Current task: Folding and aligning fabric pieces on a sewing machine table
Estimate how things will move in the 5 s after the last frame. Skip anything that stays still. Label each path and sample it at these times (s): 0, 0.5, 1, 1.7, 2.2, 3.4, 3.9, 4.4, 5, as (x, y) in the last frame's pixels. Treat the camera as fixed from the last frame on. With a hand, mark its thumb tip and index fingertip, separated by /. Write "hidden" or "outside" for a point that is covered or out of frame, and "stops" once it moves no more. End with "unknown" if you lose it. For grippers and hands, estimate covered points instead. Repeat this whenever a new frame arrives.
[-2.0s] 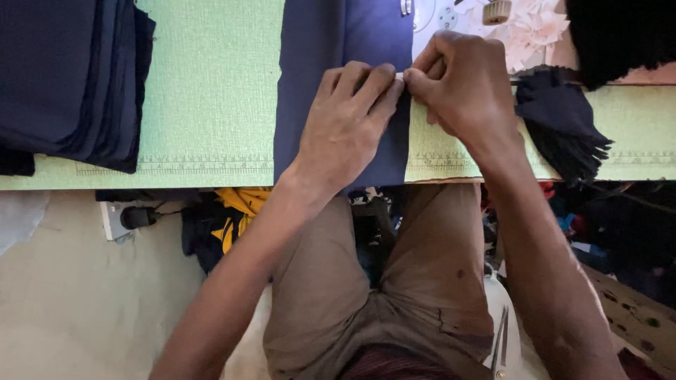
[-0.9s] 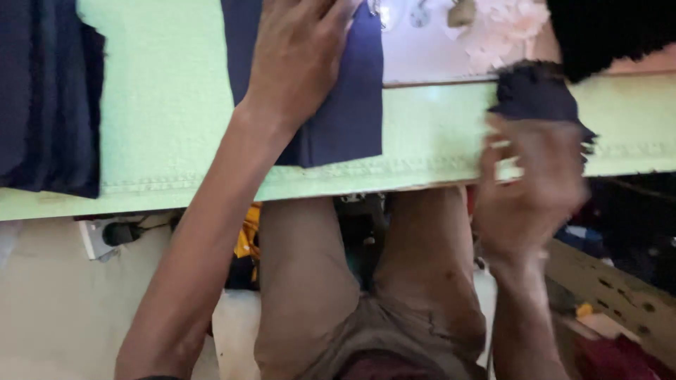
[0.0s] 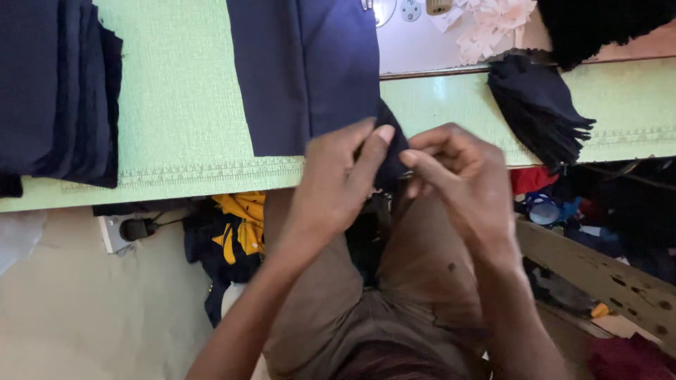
navy fabric panel: (306, 58) (284, 81) (286, 80) (302, 52) (283, 32) outside outside (299, 0) (299, 0)
navy fabric panel: (27, 79) (27, 79) (27, 79) (27, 79) (27, 79) (27, 79) (27, 79) (34, 68) (132, 103)
small navy fabric triangle: (391, 148) (372, 103) (374, 113) (372, 97) (366, 63) hidden hidden hidden hidden
left hand: (388, 128)/(369, 151) (368, 84)/(369, 57) (368, 88)/(371, 79) (374, 113)/(376, 74) (368, 76)/(366, 37) (351, 13)/(349, 8) (334, 22)/(339, 7) (10, 12)/(11, 42) (240, 120)/(235, 122)
right hand: (406, 155)/(412, 148) (382, 125)/(381, 138) (388, 134)/(388, 137) (401, 64)/(381, 46) (387, 66)/(379, 9) unknown

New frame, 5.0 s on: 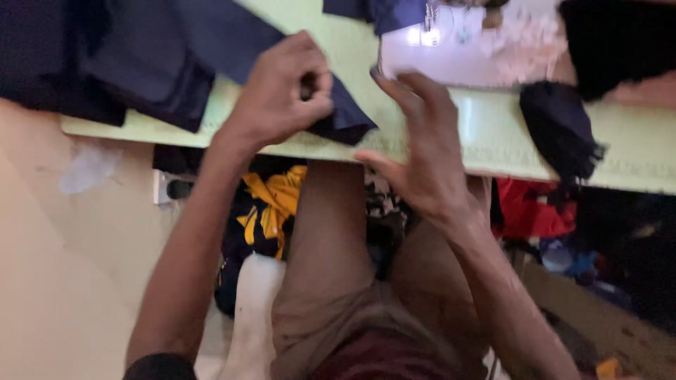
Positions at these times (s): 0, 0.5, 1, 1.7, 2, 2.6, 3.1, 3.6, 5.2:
navy fabric panel: (254, 58) (346, 162) (386, 125) (387, 92) (387, 92) (387, 92) (387, 92) (387, 92) (382, 110)
small navy fabric triangle: hidden hidden hidden (586, 98) (502, 105) (452, 103) (419, 88) (439, 94) (402, 64)
small navy fabric triangle: hidden hidden hidden hidden (506, 122) (465, 79) stops
left hand: (317, 93)/(315, 92) (332, 50)/(357, 47) (414, 84)/(419, 43) (451, 108)/(451, 86) (494, 127)/(493, 80) (435, 92)/(435, 94) (421, 60)/(441, 56) (436, 129)/(451, 89) (421, 92)/(421, 56)
right hand: (359, 149)/(384, 90) (381, 242)/(372, 237) (474, 206)/(472, 207) (586, 101)/(588, 105) (526, 94)/(529, 99) (470, 114)/(472, 114) (432, 89)/(430, 87) (449, 92)/(455, 93) (445, 71)/(448, 65)

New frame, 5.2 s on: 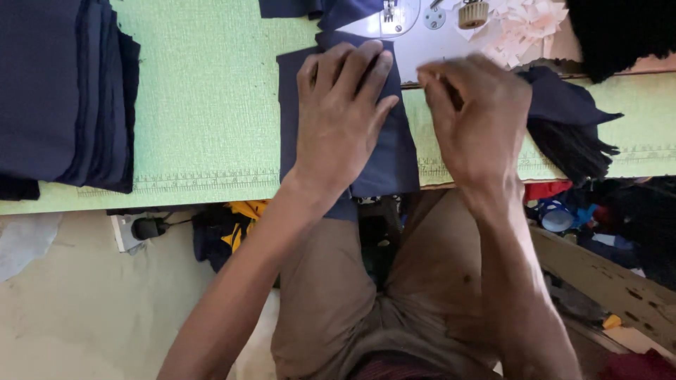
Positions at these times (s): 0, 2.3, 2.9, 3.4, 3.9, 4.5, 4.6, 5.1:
navy fabric panel: (349, 132) hidden (329, 71) stops
small white label: hidden hidden hidden (444, 55) (418, 69) (391, 73) (395, 74) (391, 44)
right hand: (419, 74)/(421, 65) (458, 118)/(460, 107) (459, 34)/(482, 30) (452, 53)/(455, 48) (429, 61)/(427, 71) (404, 63)/(414, 77) (411, 65)/(419, 75) (424, 67)/(398, 43)

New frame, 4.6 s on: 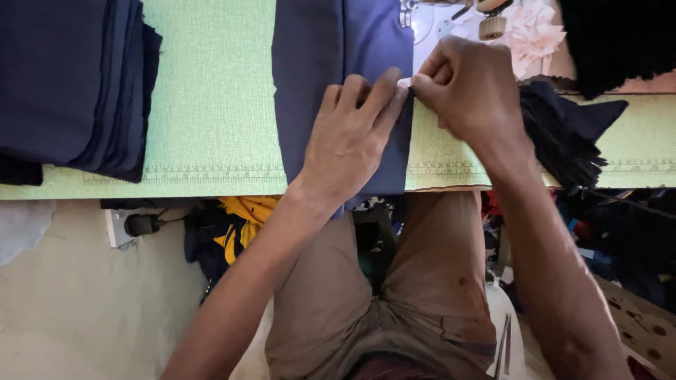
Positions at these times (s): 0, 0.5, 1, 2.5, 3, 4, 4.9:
navy fabric panel: (340, 79) (339, 78) hidden (331, 78) (327, 74) (339, 61) (324, 38)
small navy fabric triangle: (499, 165) (499, 165) (499, 165) (399, 116) (400, 116) (400, 109) (400, 63)
small white label: (405, 82) (402, 54) hidden hidden hidden hidden hidden
left hand: (379, 104)/(402, 83) (382, 87)/(402, 58) unknown
right hand: (418, 76)/(426, 85) (430, 78)/(408, 54) (452, 164)/(460, 154) (406, 133)/(408, 146) (404, 137)/(410, 148) (429, 82)/(412, 64) (451, 74)/(443, 47)

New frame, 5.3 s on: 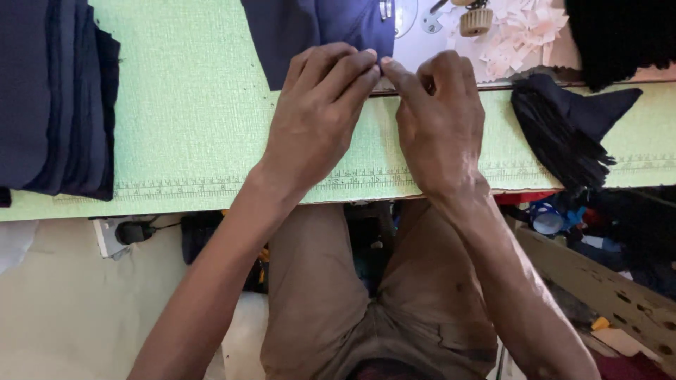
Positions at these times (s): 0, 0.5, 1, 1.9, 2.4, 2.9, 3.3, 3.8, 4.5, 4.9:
navy fabric panel: (315, 26) (275, 15) (296, 13) (323, 11) stops
navy fabric panel: (23, 84) (23, 84) (23, 84) (1, 83) (239, 114) (315, 204) (351, 180) (343, 160) (330, 160) (330, 160)
small navy fabric triangle: (595, 109) (595, 109) (595, 109) (595, 109) (595, 109) (595, 109) (595, 109) (583, 120) (538, 160) (439, 146)
left hand: (370, 84)/(378, 69) (359, 33)/(370, 25) (365, 58)/(367, 58) (18, 67)/(12, 76) (298, 156)/(294, 159) (275, 43)/(285, 31) (392, 133)/(390, 81) (392, 129)/(391, 75) (531, 201)/(539, 124) (440, 149)/(432, 142)

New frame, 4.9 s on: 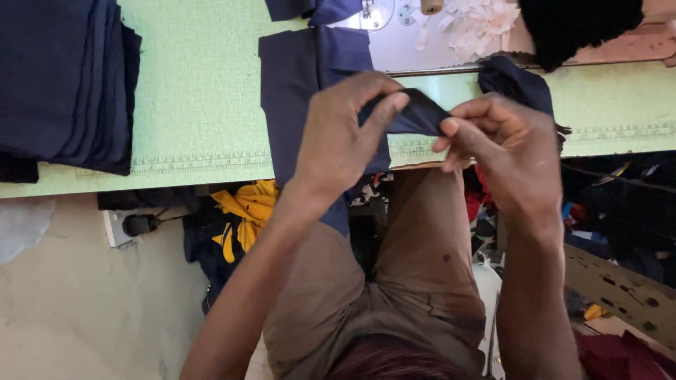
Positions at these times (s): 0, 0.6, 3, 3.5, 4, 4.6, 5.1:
navy fabric panel: (317, 121) (317, 121) (322, 106) (310, 84) (306, 71) (301, 52) (301, 52)
small navy fabric triangle: (414, 112) (362, 67) hidden hidden hidden hidden hidden
small white label: hidden hidden hidden hidden hidden (438, 57) (401, 68)
left hand: (408, 99)/(406, 104) (354, 35)/(348, 30) (369, 60)/(369, 43) (358, 20)/(362, 14) unknown
right hand: (443, 125)/(444, 122) (372, 87)/(388, 77) (612, 90)/(591, 81) (359, 168)/(355, 144) (423, 45)/(443, 35) (440, 64)/(438, 68) (407, 69)/(405, 73)

